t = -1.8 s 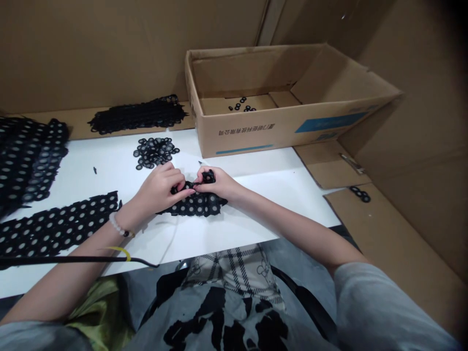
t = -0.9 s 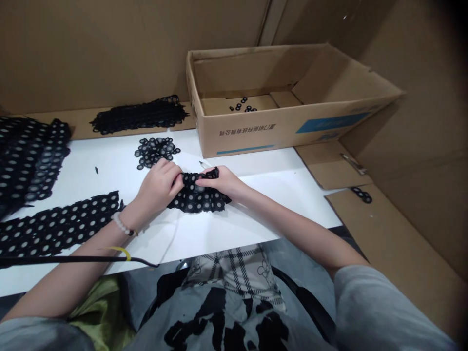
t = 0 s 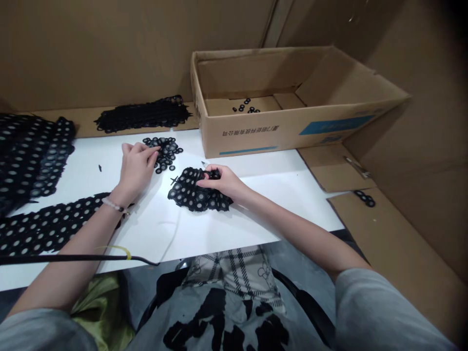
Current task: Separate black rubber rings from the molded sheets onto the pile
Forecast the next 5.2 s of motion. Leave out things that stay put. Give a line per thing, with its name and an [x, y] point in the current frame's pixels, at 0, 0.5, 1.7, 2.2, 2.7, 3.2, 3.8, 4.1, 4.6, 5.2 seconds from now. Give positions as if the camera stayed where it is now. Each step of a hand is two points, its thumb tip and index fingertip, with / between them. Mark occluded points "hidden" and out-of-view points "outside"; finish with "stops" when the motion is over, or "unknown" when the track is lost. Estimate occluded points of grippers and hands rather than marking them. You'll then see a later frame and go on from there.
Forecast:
black perforated rubber sheet: [199, 192] [203, 197] [204, 202] [206, 200] [204, 201] [203, 196] [203, 197] [203, 203] [204, 198] [205, 200]
left hand: [155, 152]/[159, 152] [194, 183]/[186, 187] [197, 188]/[185, 194] [148, 148]/[153, 154] [192, 184]/[180, 184] [153, 151]/[155, 164] [183, 172]/[181, 174] [189, 178]/[182, 191] [162, 158]/[167, 150] [189, 185]/[185, 184]
right hand: [196, 183]/[206, 179] [195, 188]/[198, 181] [196, 194]/[206, 188] [201, 192]/[197, 177] [202, 193]/[196, 188] [200, 185]/[200, 185] [196, 183]/[196, 182] [194, 190]/[202, 193] [196, 184]/[198, 184] [196, 187]/[196, 186]

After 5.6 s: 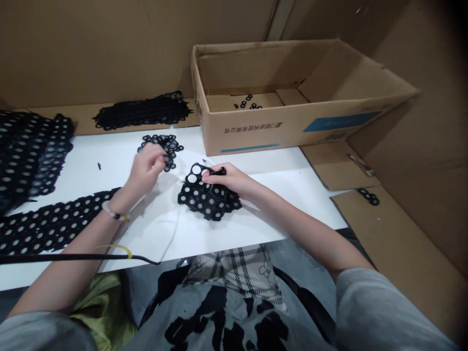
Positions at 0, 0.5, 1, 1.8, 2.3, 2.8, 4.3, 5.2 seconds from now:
black perforated rubber sheet: [208, 195] [205, 196] [205, 195] [208, 197] [206, 194] [208, 197] [198, 183] [199, 188]
left hand: [163, 157]/[163, 168] [184, 172]/[177, 174] [181, 167]/[174, 181] [201, 190]/[191, 194] [149, 146]/[154, 146] [198, 189]/[197, 187] [163, 151]/[167, 163] [179, 164]/[175, 177]
right hand: [200, 181]/[201, 181] [198, 190]/[199, 185] [198, 187]/[201, 181] [199, 186]/[203, 172] [200, 185]/[202, 169] [200, 185]/[198, 166] [205, 183]/[202, 160] [202, 186]/[199, 161]

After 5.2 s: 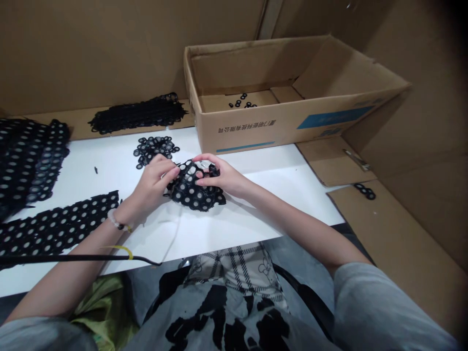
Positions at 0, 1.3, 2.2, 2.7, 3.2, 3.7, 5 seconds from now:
left hand: [173, 165]/[170, 179] [191, 185]/[185, 191] [193, 189]/[184, 192] [194, 192]/[180, 195] [202, 249]/[216, 234] [201, 251]/[214, 231] [140, 148]/[142, 149]
right hand: [198, 187]/[194, 162] [196, 190]/[192, 163] [194, 184]/[192, 162] [196, 190]/[188, 158] [196, 181]/[191, 155] [195, 182]/[192, 159] [197, 174]/[195, 155]

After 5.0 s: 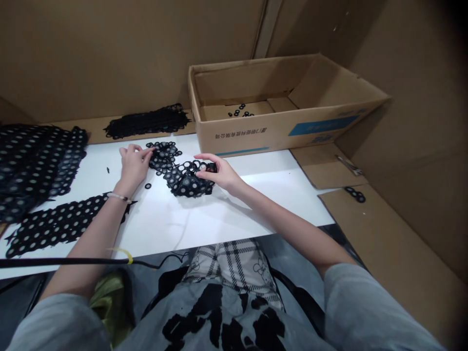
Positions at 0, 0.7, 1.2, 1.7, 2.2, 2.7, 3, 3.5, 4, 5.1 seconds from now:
black perforated rubber sheet: [190, 180] [196, 186] [195, 186] [194, 182] [193, 181] [199, 176] [192, 180] [196, 182] [192, 179] [191, 183]
left hand: [148, 151]/[150, 153] [194, 180]/[183, 186] [190, 180]/[179, 184] [179, 165]/[177, 177] [178, 162]/[176, 173] [184, 174]/[174, 184] [169, 158]/[173, 160] [191, 177]/[184, 179] [178, 165]/[173, 177] [188, 180]/[181, 184]
right hand: [196, 174]/[195, 158] [194, 185]/[191, 158] [194, 182]/[193, 154] [195, 177]/[197, 159] [197, 174]/[203, 160] [208, 167]/[210, 151] [199, 172]/[199, 156] [195, 175]/[201, 158] [194, 178]/[198, 160] [194, 185]/[191, 174]

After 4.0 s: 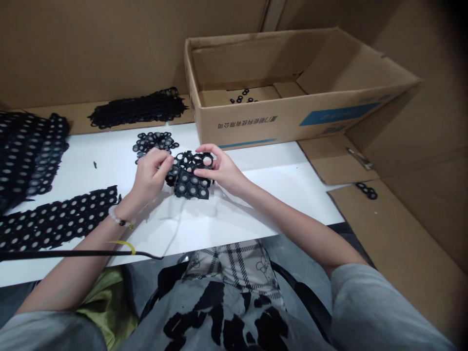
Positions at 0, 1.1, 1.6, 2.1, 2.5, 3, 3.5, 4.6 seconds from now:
black perforated rubber sheet: [190, 175] [189, 181] [186, 179] [186, 179] [187, 179] [191, 175] [193, 178] [167, 131]
left hand: [174, 160]/[168, 174] [186, 177]/[178, 183] [170, 160]/[166, 174] [178, 168]/[179, 174] [196, 185]/[189, 185] [119, 128]/[132, 137] [137, 151]/[136, 158] [142, 158]/[163, 141]
right hand: [193, 176]/[197, 154] [193, 183]/[189, 171] [192, 181]/[195, 173] [193, 180]/[194, 170] [191, 182]/[195, 179] [208, 157]/[209, 158] [209, 160]/[208, 163] [174, 54]/[175, 84]

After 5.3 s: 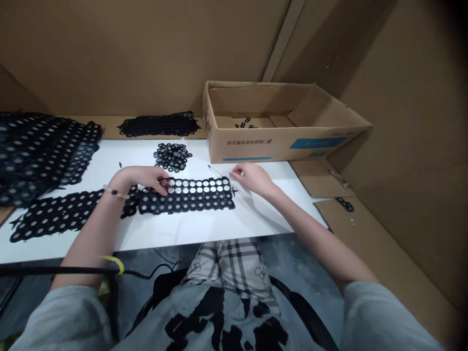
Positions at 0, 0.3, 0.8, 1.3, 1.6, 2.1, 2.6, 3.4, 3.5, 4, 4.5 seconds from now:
white pen-shaped tool: [222, 176] [219, 174] [255, 156] [264, 167] [258, 174] [259, 176] [259, 177] [261, 175] [260, 175] stops
left hand: [166, 195]/[164, 192] [158, 188]/[157, 184] [222, 193]/[218, 171] [219, 188]/[216, 184] [222, 186]/[217, 188] [225, 186]/[221, 188] [225, 186]/[221, 189] [226, 186]/[221, 189] [226, 186]/[221, 188] [223, 187]/[214, 189] [218, 190]/[212, 188]
right hand: [229, 173]/[233, 178] [216, 176]/[221, 179] [237, 154]/[236, 146] [245, 165]/[232, 169] [229, 182]/[228, 182] [230, 183]/[230, 184] [230, 183]/[231, 185] [231, 183]/[232, 184] [231, 183]/[232, 185] [232, 181]/[232, 183] [229, 187]/[227, 186]

